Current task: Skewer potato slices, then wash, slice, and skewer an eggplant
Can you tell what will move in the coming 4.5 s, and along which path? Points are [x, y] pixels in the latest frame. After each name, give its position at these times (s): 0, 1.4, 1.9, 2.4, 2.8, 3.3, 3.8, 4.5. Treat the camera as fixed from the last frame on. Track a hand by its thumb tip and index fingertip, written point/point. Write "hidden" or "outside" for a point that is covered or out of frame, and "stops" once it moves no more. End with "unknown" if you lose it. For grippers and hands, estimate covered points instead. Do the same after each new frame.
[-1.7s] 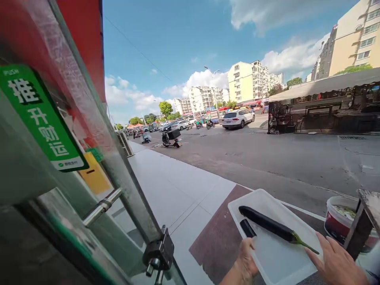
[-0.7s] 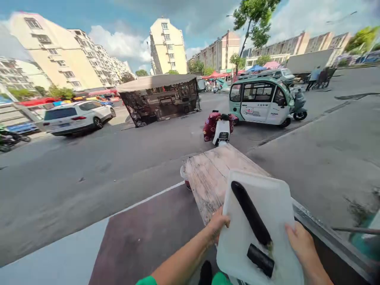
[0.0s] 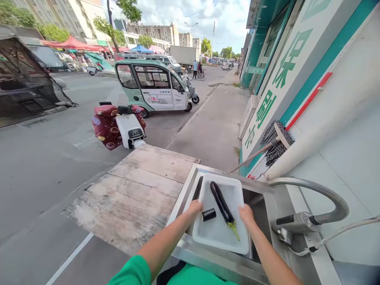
white plastic tray: [221, 214] [148, 190] [143, 192] [146, 196] [141, 192] [141, 192] [146, 193] [140, 186]
long purple eggplant: [223, 204] [152, 193] [154, 187] [145, 189] [143, 184] [153, 185] [148, 193] [149, 196]
short dark eggplant piece: [209, 215] [139, 187] [146, 182] [134, 192] hidden hidden hidden hidden
left hand: [204, 210]/[200, 207] [125, 195]/[123, 192] [139, 184]/[143, 176] [146, 186]/[150, 191] [140, 185]/[147, 185] [151, 178]/[155, 173] [150, 198]/[146, 192] [155, 199]/[156, 196]
right hand: [241, 207]/[238, 209] [169, 195]/[167, 195] [167, 189]/[167, 191] [160, 172]/[161, 174] [129, 185]/[128, 184] [158, 169]/[166, 168] [159, 200]/[169, 191] [159, 196]/[162, 189]

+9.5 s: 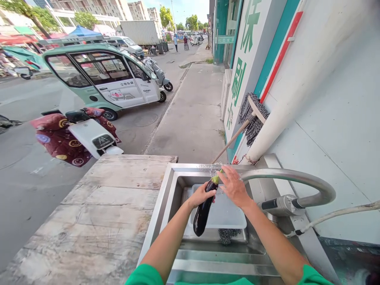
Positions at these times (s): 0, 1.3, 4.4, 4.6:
long purple eggplant: [204, 209] [206, 202] [194, 196] [194, 197]
left hand: [218, 191]/[218, 187] [217, 197]/[215, 190] [209, 209]/[212, 198] [207, 211]/[212, 200]

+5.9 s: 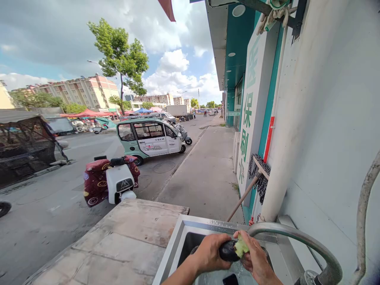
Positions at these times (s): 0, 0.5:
long purple eggplant: [215, 251] [218, 261]
left hand: [231, 266]/[234, 250] [229, 279]/[229, 261]
right hand: [240, 231]/[237, 239] [231, 246]/[235, 257]

